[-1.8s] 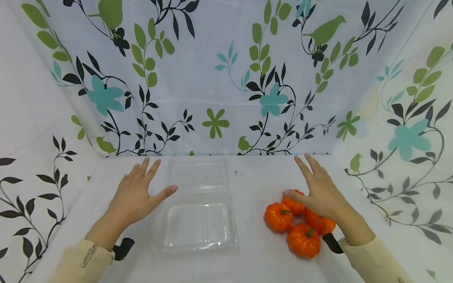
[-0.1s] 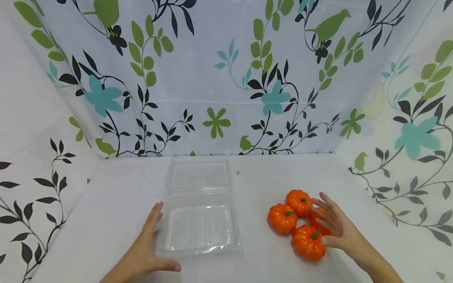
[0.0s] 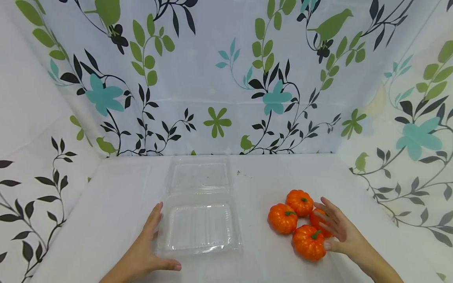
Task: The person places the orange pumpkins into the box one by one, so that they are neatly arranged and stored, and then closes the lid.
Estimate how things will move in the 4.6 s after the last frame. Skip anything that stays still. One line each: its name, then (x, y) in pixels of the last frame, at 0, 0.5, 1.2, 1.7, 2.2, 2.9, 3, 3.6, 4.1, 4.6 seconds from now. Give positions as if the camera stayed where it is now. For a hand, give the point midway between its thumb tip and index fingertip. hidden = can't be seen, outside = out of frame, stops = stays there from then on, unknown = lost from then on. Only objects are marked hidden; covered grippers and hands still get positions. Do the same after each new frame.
small orange pumpkin: (309, 243) (309, 243) (309, 243) (309, 243) (308, 243) (304, 246) (303, 245) (274, 235) (234, 221) (205, 205)
right hand: (315, 215) (318, 232) (306, 238) (303, 239) (304, 241) (301, 243) (299, 242) (273, 231) (236, 216) (207, 203)

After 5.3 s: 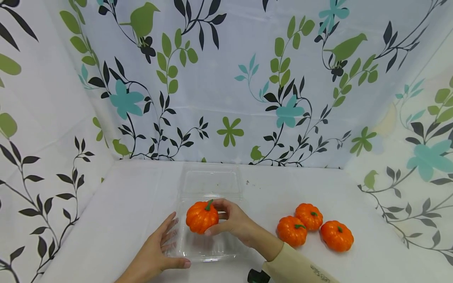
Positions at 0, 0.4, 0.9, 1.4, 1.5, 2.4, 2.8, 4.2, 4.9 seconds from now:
right hand: (203, 215) (198, 220) (196, 221) (194, 220) (195, 220) (204, 236) (198, 240) (275, 209) (305, 222)

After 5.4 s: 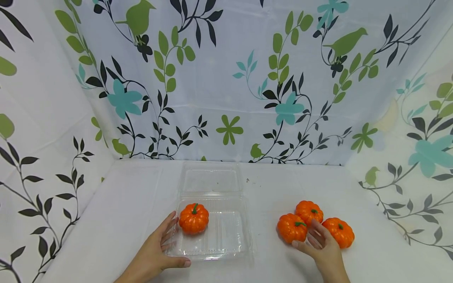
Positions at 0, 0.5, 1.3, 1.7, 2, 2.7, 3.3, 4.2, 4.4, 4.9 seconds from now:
small orange pumpkin: (292, 229) (292, 229) (290, 228) (290, 228) (288, 227) (277, 224) (254, 221) (227, 213) (223, 215) (221, 216)
right hand: (298, 227) (293, 229) (290, 227) (289, 227) (288, 226) (278, 223) (254, 219) (228, 212) (225, 213) (222, 214)

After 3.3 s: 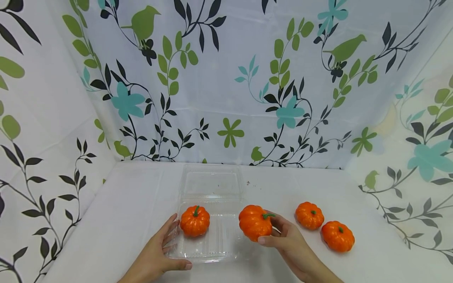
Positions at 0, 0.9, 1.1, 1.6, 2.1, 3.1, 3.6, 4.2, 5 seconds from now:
small orange pumpkin: (256, 223) (229, 215) (225, 217) (223, 218) (221, 219) (225, 222) stops
right hand: (256, 221) (230, 214) (227, 215) (223, 216) (223, 217) (226, 221) (226, 222) (226, 222) (233, 211)

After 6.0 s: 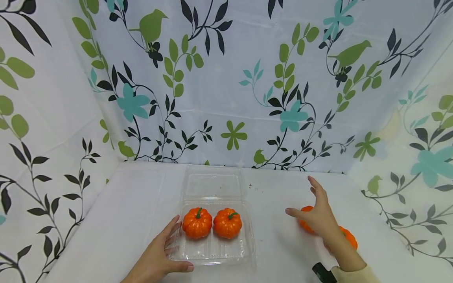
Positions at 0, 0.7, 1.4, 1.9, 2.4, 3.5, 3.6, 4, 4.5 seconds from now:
small orange pumpkin: (307, 220) (307, 220) (307, 220) (312, 220) (311, 219) (283, 216) (280, 219) (261, 224) (238, 231)
right hand: (293, 191) (309, 207) (309, 216) (309, 218) (307, 217) (283, 211) (279, 213) (262, 216) (241, 221)

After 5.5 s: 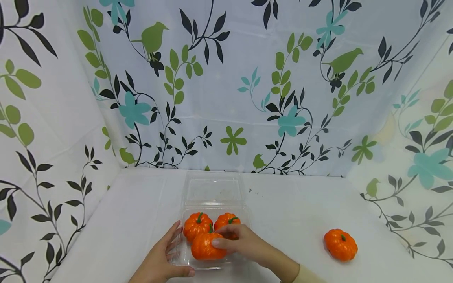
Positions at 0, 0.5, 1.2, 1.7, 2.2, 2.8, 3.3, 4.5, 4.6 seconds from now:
small orange pumpkin: (209, 246) (202, 250) (199, 251) stops
right hand: (210, 237) (203, 242) (200, 243) (197, 243) (219, 233) (274, 226) (312, 223) (340, 239) (340, 240)

